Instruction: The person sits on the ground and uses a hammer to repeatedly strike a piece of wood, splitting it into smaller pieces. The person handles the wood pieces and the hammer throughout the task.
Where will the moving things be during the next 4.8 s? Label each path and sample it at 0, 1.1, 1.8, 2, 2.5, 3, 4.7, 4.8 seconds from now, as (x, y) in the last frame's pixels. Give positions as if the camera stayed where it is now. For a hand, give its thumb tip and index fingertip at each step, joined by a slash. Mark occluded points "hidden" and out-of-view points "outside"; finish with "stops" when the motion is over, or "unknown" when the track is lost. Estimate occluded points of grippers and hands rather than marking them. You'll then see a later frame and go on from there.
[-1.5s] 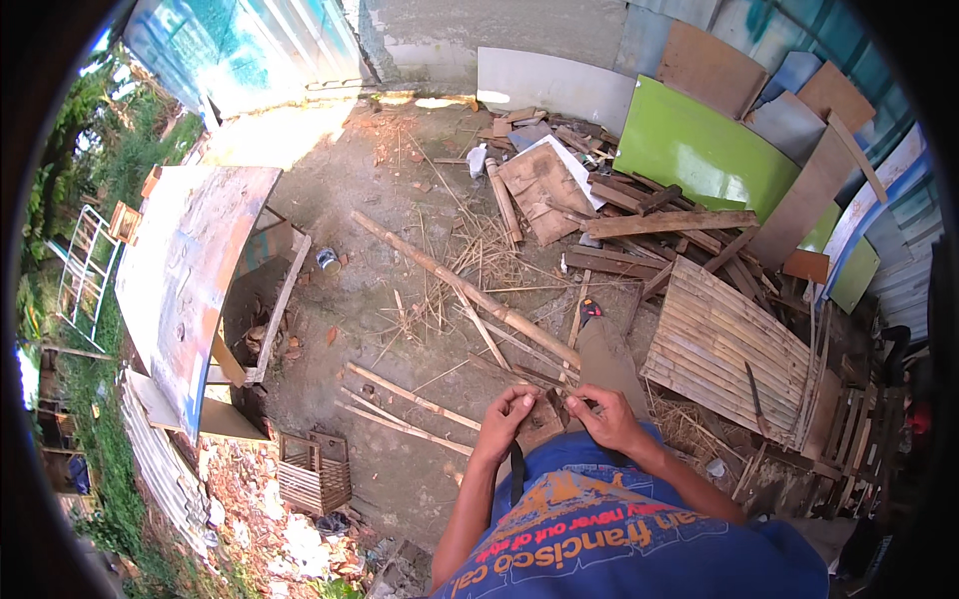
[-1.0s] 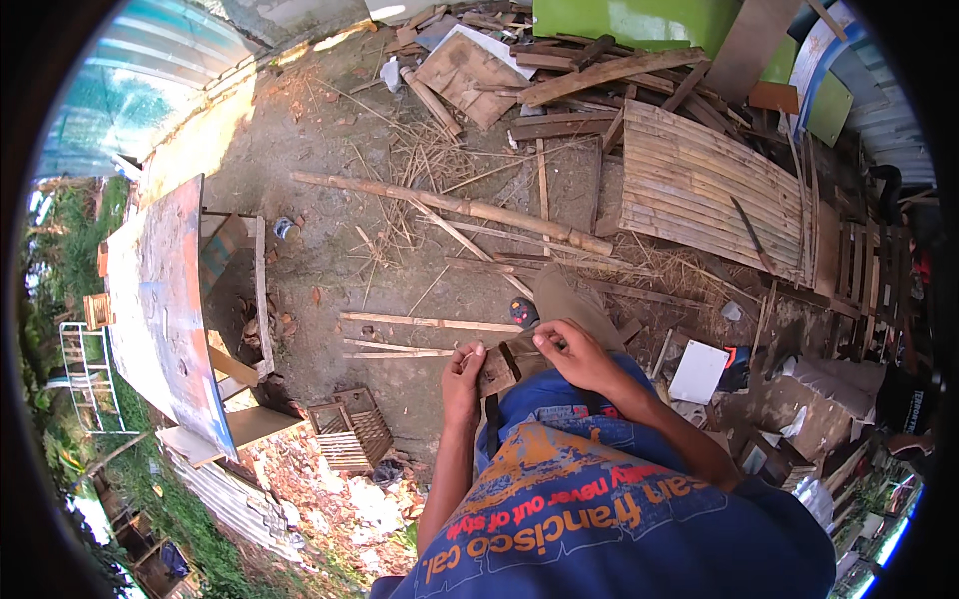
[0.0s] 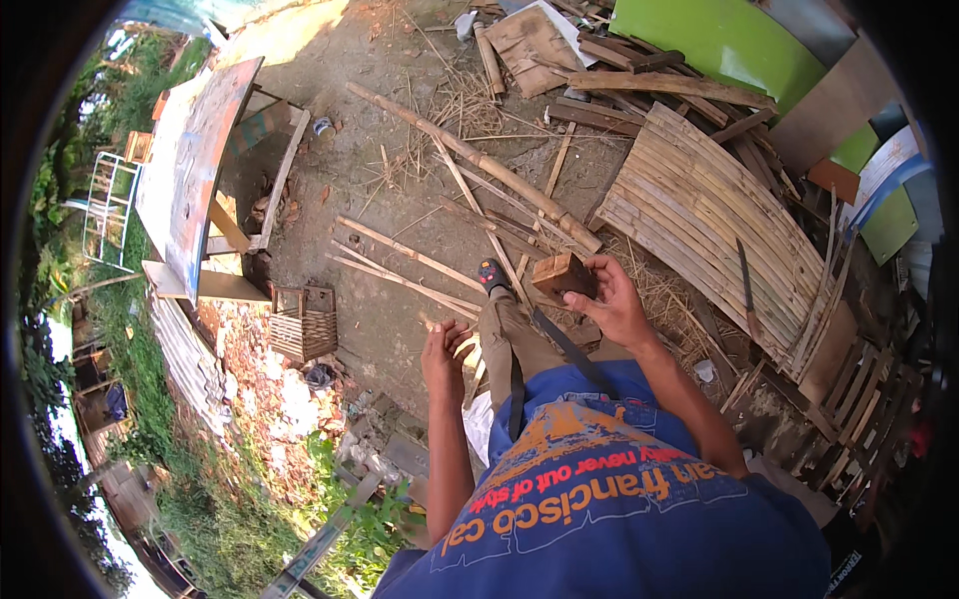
small dark wooden block: (562, 277) (623, 367) (597, 348) (590, 334) (591, 340) (593, 337) (595, 298) (595, 298)
left hand: (437, 325)/(453, 322) (531, 455)/(541, 449) (551, 374)/(556, 375) (568, 366)/(557, 362) (583, 360)/(562, 354) (582, 375)/(563, 365) stops
right hand: (572, 292)/(583, 265) (633, 362)/(639, 359) (604, 346)/(604, 336) (599, 334)/(595, 322) (599, 348)/(589, 330) (601, 344)/(592, 325) (592, 301)/(600, 279) (591, 299)/(600, 278)

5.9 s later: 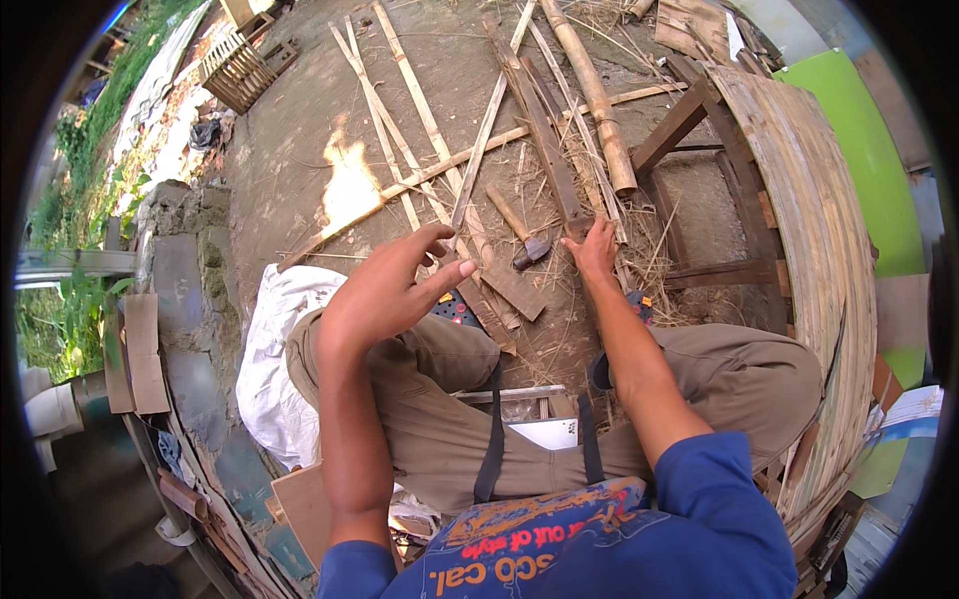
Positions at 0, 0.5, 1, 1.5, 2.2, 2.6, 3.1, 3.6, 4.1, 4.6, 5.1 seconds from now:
claw hammer with wooden handle: (518, 229) (518, 229) (508, 216) (509, 220) (584, 132) (588, 189) stops
left hand: (472, 266)/(446, 234) (459, 264)/(431, 233) (449, 267)/(425, 236) (443, 259)/(420, 234) (515, 207)/(490, 206) (567, 250)/(545, 257) (582, 242)/(573, 257) (580, 242)/(575, 255) (578, 237)/(570, 252) (578, 234)/(572, 254) (538, 202)/(555, 213)
right hand: (565, 240)/(599, 220) (540, 251)/(549, 231) (512, 241)/(512, 220) (520, 242)/(524, 226) (561, 118)/(568, 152) (569, 170)/(581, 200) (562, 172)/(581, 200) (559, 175)/(575, 196) (564, 164)/(574, 188) (573, 121)/(562, 155) (555, 133)/(567, 163)

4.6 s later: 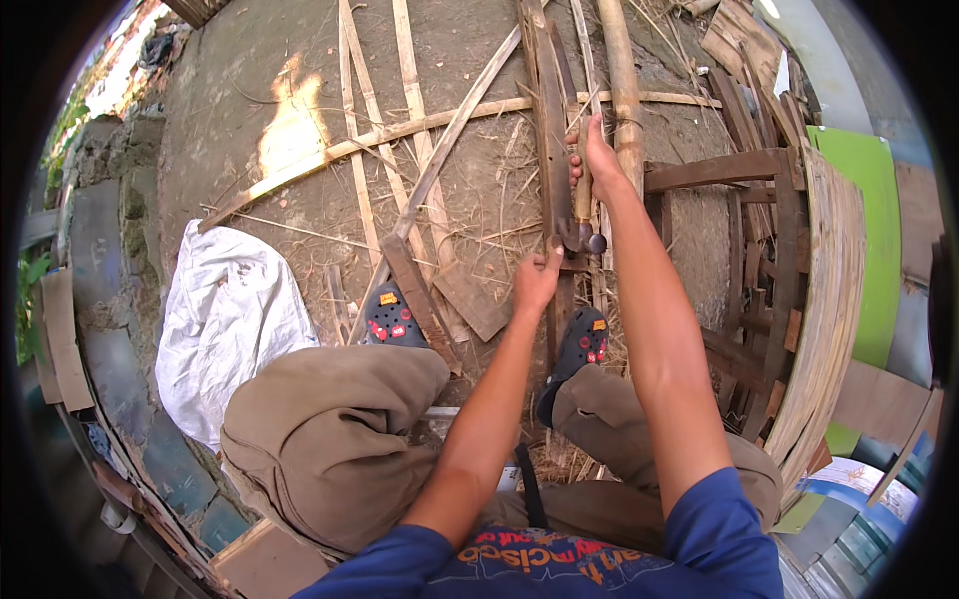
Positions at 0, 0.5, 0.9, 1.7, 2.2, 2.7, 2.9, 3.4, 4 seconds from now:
claw hammer with wooden handle: (583, 199) (581, 204) (577, 200) (545, 160) (549, 195) (567, 199) (565, 202) (564, 209) (559, 196)
left hand: (560, 249)/(545, 266) (524, 204)/(537, 215) (552, 203)/(568, 209) (477, 201)/(487, 210) (506, 204)/(517, 208) (549, 153)/(572, 183) (542, 155)/(567, 178) (538, 161)/(550, 171) (531, 183)/(556, 179)
right hand: (596, 116)/(567, 150) (569, 124)/(570, 162) (564, 138)/(566, 159) (546, 116)/(552, 133) (568, 124)/(551, 150) (572, 96)/(556, 130) (562, 104)/(556, 131) (562, 105)/(554, 132) (563, 121)/(553, 147)

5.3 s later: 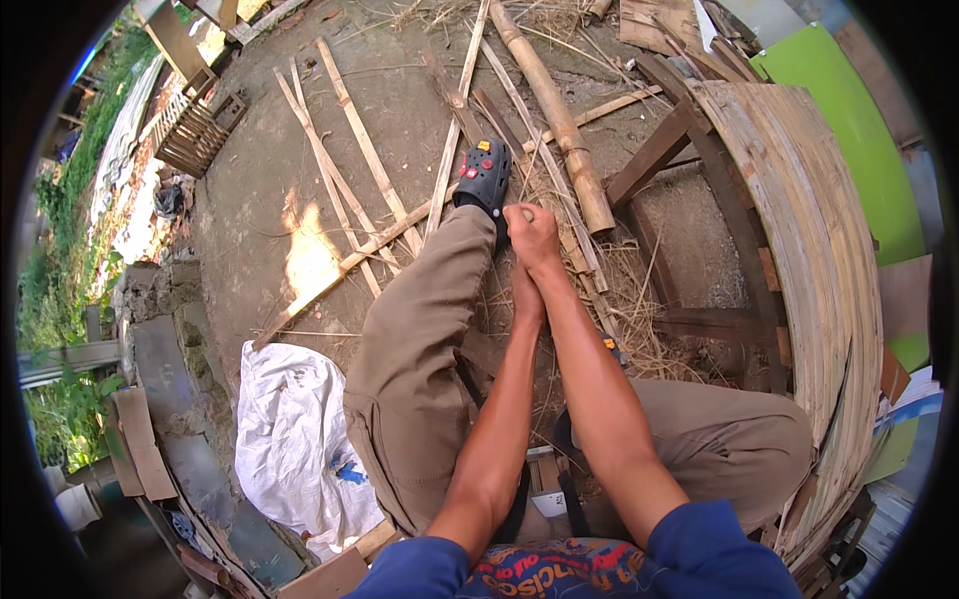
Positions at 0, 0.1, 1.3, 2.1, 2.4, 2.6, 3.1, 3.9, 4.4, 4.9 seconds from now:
small dark wooden block: hidden hidden (557, 304) (549, 299) (549, 300) (549, 299) (549, 300) (548, 309) (546, 316) (512, 360)
claw hammer with wooden handle: (529, 222) (551, 270) (553, 235) (548, 242) (548, 246) (546, 246) (546, 253) (533, 265) (550, 252) (550, 250)
short flat wooden board: (481, 347) (481, 347) (481, 347) (481, 347) (481, 347) (481, 347) (481, 347) (481, 347) (481, 347) (501, 358)
left hand: (524, 250)/(538, 242) (528, 256)/(539, 252) (554, 306)/(543, 287) (553, 301)/(538, 282) (553, 304)/(537, 284) (549, 299)/(533, 283) (508, 202)/(522, 197) (512, 227)/(532, 220) (565, 317)/(552, 298) (499, 349)/(471, 317)
right hand: (507, 204)/(506, 214) (528, 192)/(527, 207) (524, 164)/(526, 169) (514, 164)/(518, 176) (517, 162)/(521, 181) (513, 161)/(519, 176) (509, 152)/(509, 182) (507, 178)/(505, 192) (516, 162)/(520, 183) (523, 167)/(523, 190)

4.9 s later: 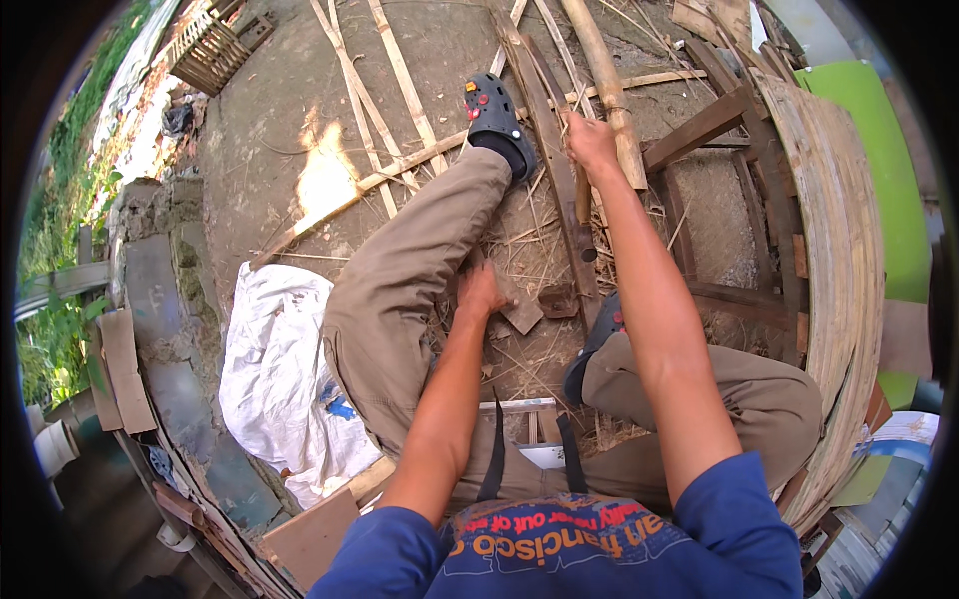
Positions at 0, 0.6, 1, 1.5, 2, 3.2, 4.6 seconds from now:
claw hammer with wooden handle: (583, 202) (602, 238) (624, 216) (619, 218) (598, 210) (588, 206) (576, 202)
short flat wooden board: (514, 305) (514, 308) (547, 257) (563, 257) (557, 240) (557, 240) (557, 223)
left hand: (513, 297)/(488, 260) (518, 305)/(495, 269) (536, 247)/(517, 234) (557, 244)/(541, 245) (563, 229)/(543, 230) (562, 224)/(544, 231) (536, 150)/(560, 161)
right hand: (569, 116)/(564, 139) (589, 162)/(590, 176) (621, 128)/(620, 145) (621, 134)/(622, 151) (578, 130)/(581, 142) (560, 118)/(565, 134) (556, 114)/(553, 138)

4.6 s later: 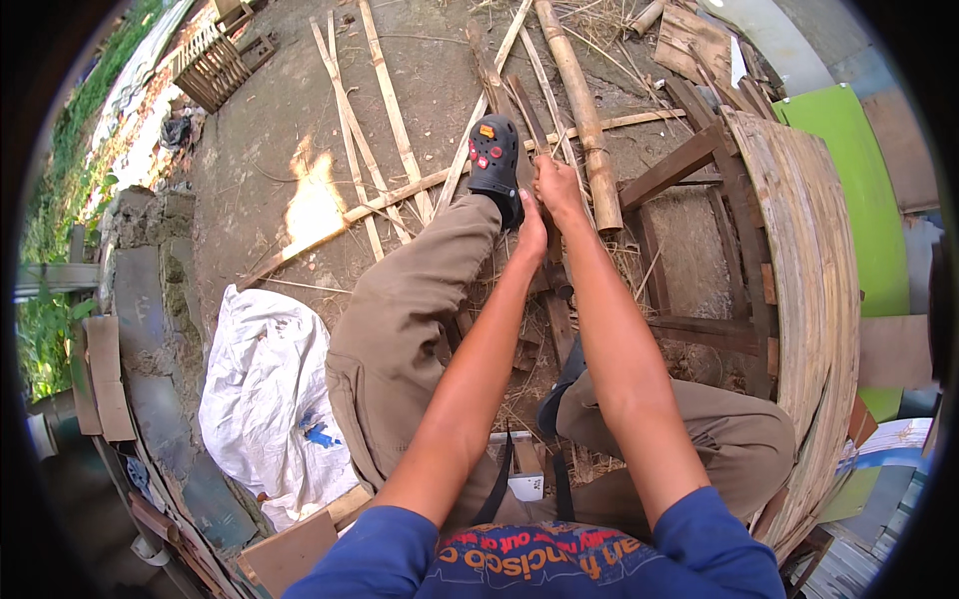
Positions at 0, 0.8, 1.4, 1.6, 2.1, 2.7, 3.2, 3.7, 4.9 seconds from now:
claw hammer with wooden handle: (553, 240) (559, 267) (567, 246) (566, 235) (565, 228) (559, 231) (564, 246) (558, 265) (565, 267)
short flat wooden board: (535, 261) (521, 285) (530, 278) (536, 277) (538, 275) (537, 276) (540, 275) (535, 283) (545, 285)
left hand: (517, 190)/(540, 200) (521, 229)/(553, 226) (540, 282)/(515, 263) (540, 284)/(517, 261) (539, 289)/(518, 260) (536, 290)/(512, 261) (535, 293)/(511, 264) (531, 298)/(509, 270) (530, 298)/(524, 269)
right hand: (538, 155)/(533, 178) (550, 194)/(542, 209) (558, 166)/(557, 184) (552, 153)/(556, 165) (545, 153)/(548, 158) (548, 144)/(547, 160) (565, 163)/(557, 181) (561, 174)/(555, 186) (585, 189)/(584, 217)

